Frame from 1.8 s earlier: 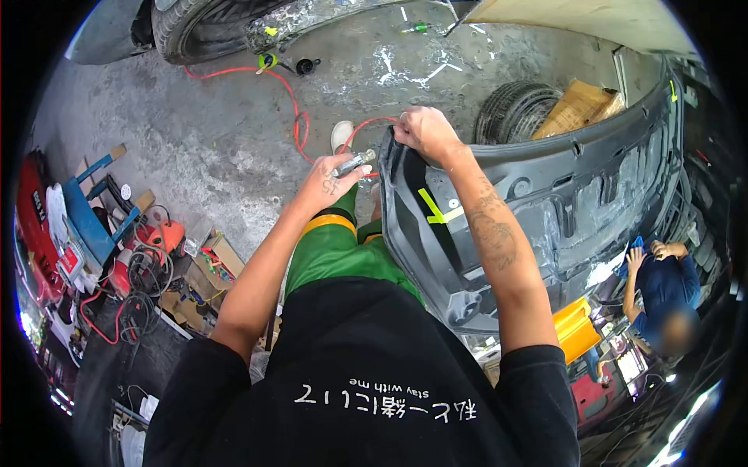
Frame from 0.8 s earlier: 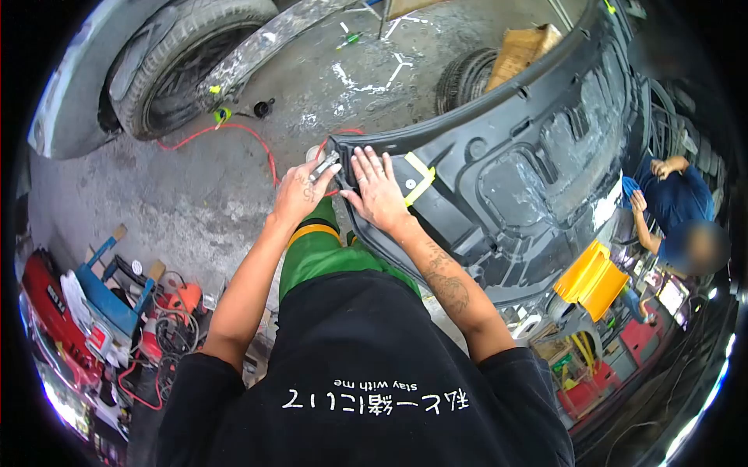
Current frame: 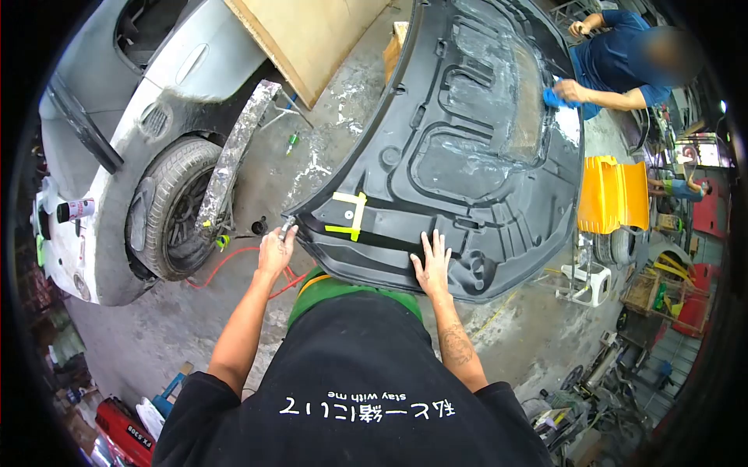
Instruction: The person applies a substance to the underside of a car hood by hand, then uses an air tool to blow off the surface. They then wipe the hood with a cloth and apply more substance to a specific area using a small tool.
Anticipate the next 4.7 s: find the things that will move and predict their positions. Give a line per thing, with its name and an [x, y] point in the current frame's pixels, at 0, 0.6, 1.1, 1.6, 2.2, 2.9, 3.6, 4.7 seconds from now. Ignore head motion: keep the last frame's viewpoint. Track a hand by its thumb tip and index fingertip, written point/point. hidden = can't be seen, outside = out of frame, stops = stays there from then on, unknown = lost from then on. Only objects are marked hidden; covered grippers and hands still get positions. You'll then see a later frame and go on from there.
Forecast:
metal air blow gun: [285, 228] [403, 267] [413, 282] [457, 309] [510, 230] [506, 213] [559, 277] [613, 169]
red air hose: [252, 250] [333, 277] [356, 297] [371, 343] [424, 300] [419, 260] [522, 315] hidden
left hand: [298, 225]/[289, 232] [404, 269]/[395, 265] [419, 285]/[410, 283] [465, 311]/[453, 308] [514, 231]/[506, 229] [514, 211]/[505, 208] [567, 279]/[559, 285] [619, 170]/[612, 167]
right hand: [413, 252]/[424, 230] [425, 257]/[426, 233] [435, 262]/[437, 240] [457, 274]/[467, 247] [492, 223]/[495, 200] [502, 211]/[505, 190] [552, 250]/[553, 231] [602, 139]/[594, 138]

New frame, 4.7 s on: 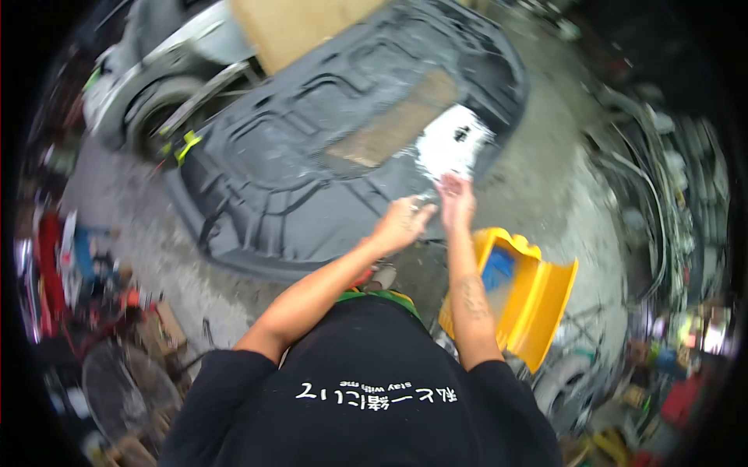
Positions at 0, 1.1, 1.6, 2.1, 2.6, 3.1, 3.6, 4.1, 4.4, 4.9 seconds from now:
metal air blow gun: [423, 201] [466, 160] [454, 148] [444, 142] [457, 153] [466, 157] [426, 150] [426, 147] [431, 140] [433, 141]
left hand: [434, 205]/[430, 201] [469, 162]/[460, 161] [458, 147]/[448, 149] [452, 143]/[439, 142] [465, 153]/[453, 154] [471, 158]/[461, 158] [433, 149]/[424, 157] [436, 147]/[424, 157] [442, 139]/[430, 148] [444, 141]/[434, 149]
right hand: [465, 175]/[451, 171] [468, 148]/[476, 141] [470, 143]/[475, 137] [467, 143]/[474, 137] [449, 163]/[477, 152] [454, 166]/[477, 148] [439, 162]/[441, 141] [420, 147]/[422, 123] [425, 153]/[432, 127] [424, 150]/[434, 126]

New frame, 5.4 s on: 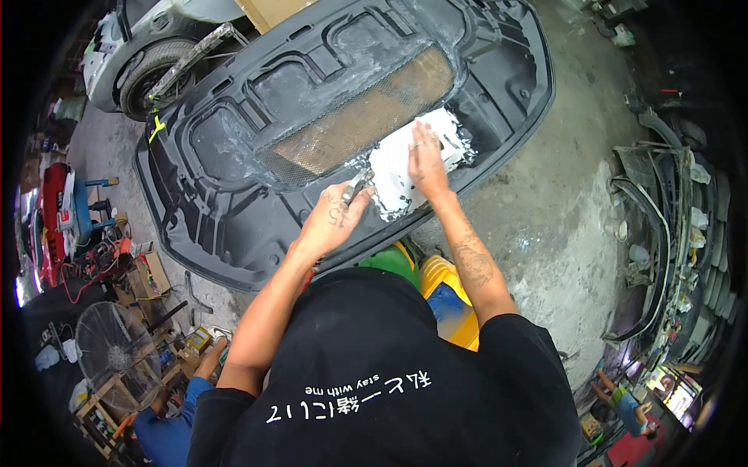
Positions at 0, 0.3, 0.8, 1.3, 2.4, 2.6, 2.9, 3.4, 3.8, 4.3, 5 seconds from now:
metal air blow gun: [356, 186] [371, 154] [374, 136] [399, 136] [437, 162] [436, 160] [437, 163] [434, 163] [430, 163] [435, 181] [439, 180]
red air hose: [306, 280] [313, 268] [314, 252] [334, 248] hidden hidden hidden hidden hidden hidden hidden
left hand: [370, 187]/[360, 195] [388, 159]/[371, 171] [393, 138]/[366, 160] [416, 138]/[396, 159] [433, 173]/[425, 167] [431, 172]/[422, 166] [433, 175]/[425, 171] [428, 174]/[419, 172] [425, 175]/[415, 174] [432, 197]/[422, 191] [434, 196]/[425, 187]
right hand: [407, 145]/[416, 123] [431, 121]/[435, 108] [427, 117]/[431, 102] [433, 114]/[451, 105] [452, 107]/[439, 101] [451, 107]/[439, 101] [453, 106]/[439, 102] [452, 106]/[439, 101] [451, 106]/[439, 101] [459, 122]/[452, 114] [454, 127]/[456, 115]

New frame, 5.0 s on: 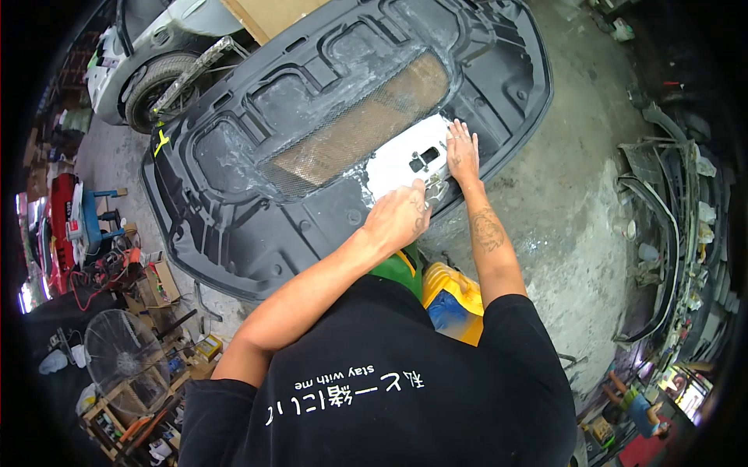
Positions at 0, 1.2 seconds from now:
metal air blow gun: [430, 188] [448, 169]
left hand: [425, 205]/[416, 195] [449, 180]/[436, 172]
right hand: [449, 133]/[452, 121] [461, 138]/[472, 122]

